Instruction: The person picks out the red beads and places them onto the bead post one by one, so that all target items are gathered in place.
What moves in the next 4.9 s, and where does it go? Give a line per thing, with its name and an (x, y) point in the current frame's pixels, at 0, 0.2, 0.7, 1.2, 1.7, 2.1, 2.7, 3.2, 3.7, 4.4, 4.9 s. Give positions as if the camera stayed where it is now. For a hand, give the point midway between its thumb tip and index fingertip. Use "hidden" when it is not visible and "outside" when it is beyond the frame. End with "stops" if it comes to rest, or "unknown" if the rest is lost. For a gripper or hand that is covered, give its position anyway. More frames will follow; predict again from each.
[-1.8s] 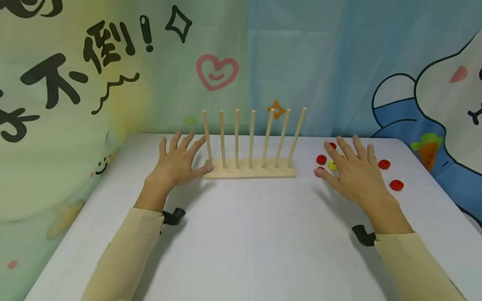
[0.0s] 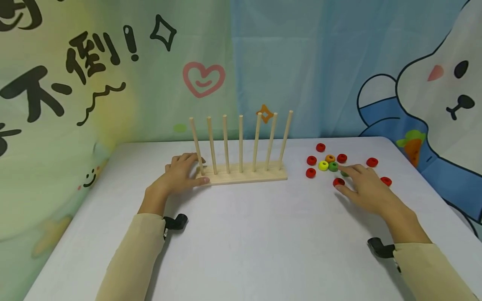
red bead: (339, 182) (339, 182) (338, 183) (336, 183) (333, 180) (321, 175) (305, 173) (287, 171) (275, 164) (250, 158) (241, 151)
right hand: (340, 178) (339, 181) (336, 185) (333, 184) (328, 181) (319, 179) (304, 176) (287, 173) (273, 168) (251, 161) (241, 155)

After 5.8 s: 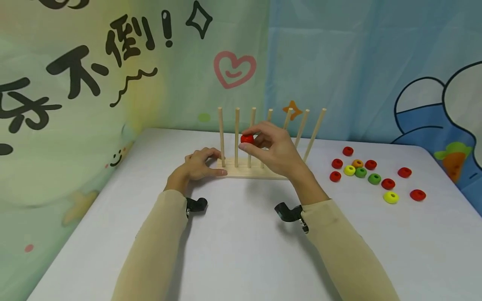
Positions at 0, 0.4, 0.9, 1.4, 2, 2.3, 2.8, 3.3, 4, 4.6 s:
red bead: (247, 139) (239, 131) (228, 115) (223, 107) (223, 164) stops
right hand: (248, 143) (240, 135) (228, 119) (223, 109) (221, 110) (227, 114) (238, 125) (256, 138) (286, 156) (303, 163)

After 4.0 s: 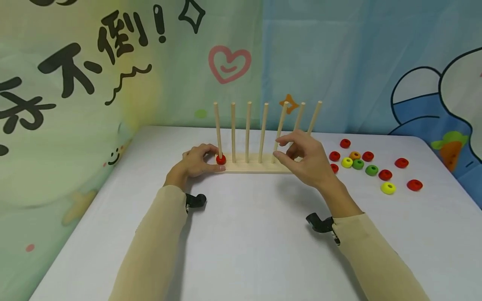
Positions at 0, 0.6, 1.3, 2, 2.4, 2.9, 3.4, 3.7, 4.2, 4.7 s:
right hand: (282, 150) (299, 157) (319, 157) (333, 157) (337, 162) (335, 169) (334, 173) (334, 174) (332, 170) (325, 167)

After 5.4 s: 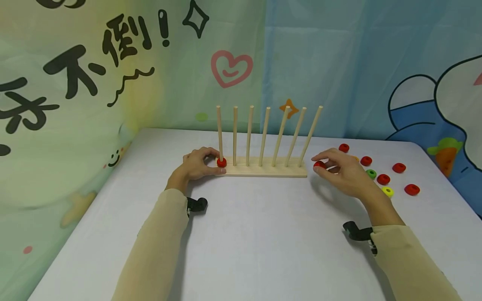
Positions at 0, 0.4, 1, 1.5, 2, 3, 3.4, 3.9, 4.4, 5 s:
red bead: (319, 166) (317, 160) (303, 156) (295, 152) (288, 148) (263, 139) (254, 135) (240, 124) (222, 111) (217, 104)
right hand: (316, 165) (315, 159) (303, 157) (294, 155) (290, 151) (266, 143) (258, 139) (246, 127) (230, 115) (224, 108)

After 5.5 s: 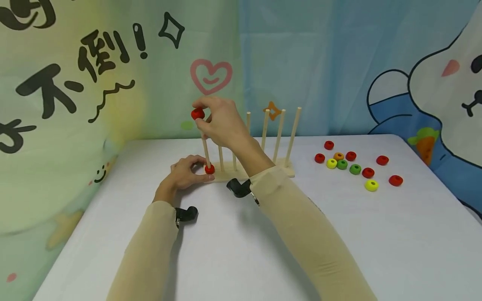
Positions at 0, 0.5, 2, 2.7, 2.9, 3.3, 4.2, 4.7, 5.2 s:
red bead: (198, 114) (209, 166) stops
right hand: (201, 116) (201, 118) (240, 155) (278, 158) (283, 159) (293, 162) (319, 163) (334, 162) (351, 160)

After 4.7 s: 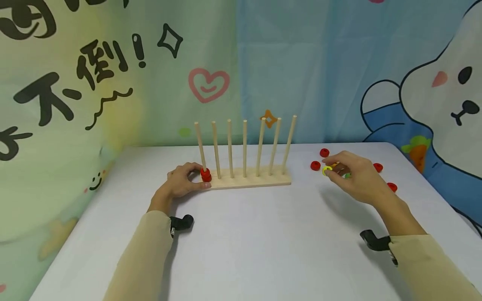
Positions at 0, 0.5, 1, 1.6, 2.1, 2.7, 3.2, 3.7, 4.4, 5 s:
right hand: (328, 169) (346, 166) (353, 169) (356, 172) (363, 173) (361, 175) (359, 180) (358, 178) (360, 174) (358, 173)

